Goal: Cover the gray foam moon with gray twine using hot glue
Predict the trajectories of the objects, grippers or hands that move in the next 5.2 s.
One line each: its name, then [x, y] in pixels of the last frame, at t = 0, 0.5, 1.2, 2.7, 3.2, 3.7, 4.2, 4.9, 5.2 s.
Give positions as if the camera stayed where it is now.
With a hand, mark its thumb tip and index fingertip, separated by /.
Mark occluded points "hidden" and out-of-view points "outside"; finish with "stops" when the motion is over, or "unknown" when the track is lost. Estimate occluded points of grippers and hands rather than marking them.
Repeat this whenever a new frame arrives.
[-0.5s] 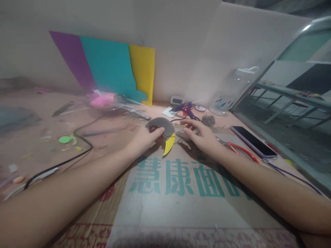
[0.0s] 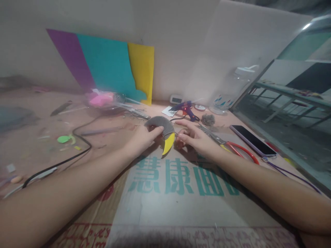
gray and yellow crescent moon: [168, 130] [169, 132] [173, 134] [174, 129] [172, 129] [172, 129] [172, 129] stops
left hand: [163, 128]/[163, 129] [165, 131]/[163, 132] [170, 132]/[164, 135] [169, 144]/[172, 134] [171, 137]/[168, 132] [171, 136]/[167, 132] [171, 136]/[169, 133] [168, 144]/[170, 136] [169, 144]/[170, 137]
right hand: [177, 135]/[174, 124] [179, 132]/[179, 132] [177, 134]/[180, 138] [178, 137]/[178, 138] [177, 137]/[177, 140] [177, 137]/[177, 144] [177, 137]/[180, 132] [175, 141]/[179, 144] [175, 141]/[179, 143]

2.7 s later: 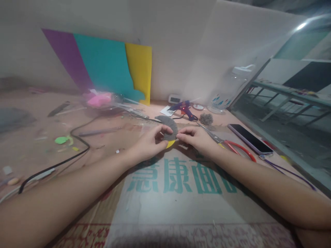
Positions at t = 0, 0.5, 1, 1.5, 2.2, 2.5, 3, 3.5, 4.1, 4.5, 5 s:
loose gray twine: [177, 140] [176, 139] [176, 138] [176, 139] [174, 141] [174, 141] [174, 142] [176, 140] [175, 142] [177, 140] [182, 135]
left hand: [168, 144]/[170, 134] [169, 136]/[166, 132] [169, 136]/[166, 132] [170, 136]/[167, 133] [167, 144]/[168, 136] [167, 143]/[168, 136] [168, 144]/[167, 137] [168, 135]/[165, 132] [170, 135]/[164, 131] [171, 138]/[168, 134] [168, 141]/[170, 132]
right hand: [176, 136]/[176, 138] [175, 137]/[175, 139] [175, 136]/[176, 144] [176, 136]/[179, 131] [174, 141]/[177, 143] [173, 140]/[177, 143] [172, 141]/[177, 144] [174, 139]/[176, 141] [173, 141]/[175, 145] [174, 136]/[180, 141] [181, 129]/[184, 135]

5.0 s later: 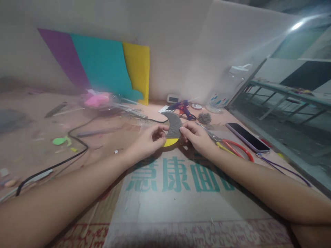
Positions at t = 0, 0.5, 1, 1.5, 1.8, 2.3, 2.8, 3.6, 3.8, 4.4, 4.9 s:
gray and yellow crescent moon: [174, 127] [174, 127] [169, 127] [169, 128] [170, 130] [173, 129] [171, 129] [167, 130] stops
left hand: [166, 141]/[169, 131] [168, 137]/[170, 131] [167, 131]/[163, 136] [169, 132]/[163, 138] [168, 135]/[163, 139] [170, 142]/[168, 129] [167, 144]/[168, 137] [165, 133]/[162, 130] [163, 130]/[159, 127] stops
right hand: [179, 128]/[183, 134] [179, 127]/[181, 133] [177, 132]/[173, 132] [174, 135]/[175, 138] [180, 126]/[176, 134] [177, 130]/[180, 137] [174, 134]/[175, 141] [178, 132]/[174, 131] [181, 132]/[179, 130] [182, 134]/[182, 131] [182, 134]/[182, 133]

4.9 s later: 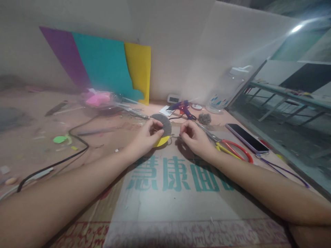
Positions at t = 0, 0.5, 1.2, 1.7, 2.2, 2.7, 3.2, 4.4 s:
left hand: [165, 131]/[161, 127] [166, 133]/[163, 130] [167, 133]/[162, 129] [169, 136]/[165, 133] [169, 144]/[169, 133] [167, 142]/[167, 133] [166, 143]/[168, 132] [171, 142]/[169, 129]
right hand: [182, 134]/[183, 133] [176, 135]/[174, 138] [174, 136]/[175, 139] [176, 133]/[177, 138] [175, 135]/[177, 140] [173, 137]/[175, 141] [174, 136]/[175, 140] [175, 136]/[174, 137]

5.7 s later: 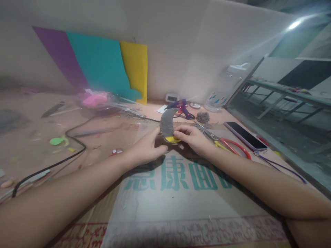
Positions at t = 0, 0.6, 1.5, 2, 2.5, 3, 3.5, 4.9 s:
gray and yellow crescent moon: [167, 126] [161, 122] [156, 120] [155, 119] [154, 122] [157, 122] stops
blue hot glue gun: [180, 107] [180, 107] [179, 106] [181, 102] [198, 112] [196, 113] [187, 134] [188, 137]
left hand: [170, 146]/[175, 127] [160, 124]/[156, 132] [155, 122]/[153, 128] [155, 120]/[152, 127] [153, 123]/[151, 128] [155, 124]/[150, 129] stops
right hand: [172, 134]/[173, 136] [178, 123]/[174, 126] [185, 113]/[185, 110] [182, 110]/[183, 109] [187, 116]/[188, 124] [185, 119]/[183, 122] [181, 140]/[181, 138] [180, 142]/[184, 142]

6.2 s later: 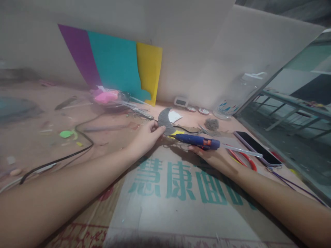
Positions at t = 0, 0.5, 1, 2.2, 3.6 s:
blue hot glue gun: [198, 142] [199, 140] [200, 140] [212, 126] [186, 111]
left hand: [166, 127]/[161, 132] [166, 127]/[161, 132] [167, 127]/[160, 131] [166, 127]/[161, 131] [167, 125]/[163, 125]
right hand: [188, 145]/[191, 147] [189, 144]/[191, 144] [190, 143]/[195, 144] [202, 128]/[203, 137] [194, 116]/[190, 120]

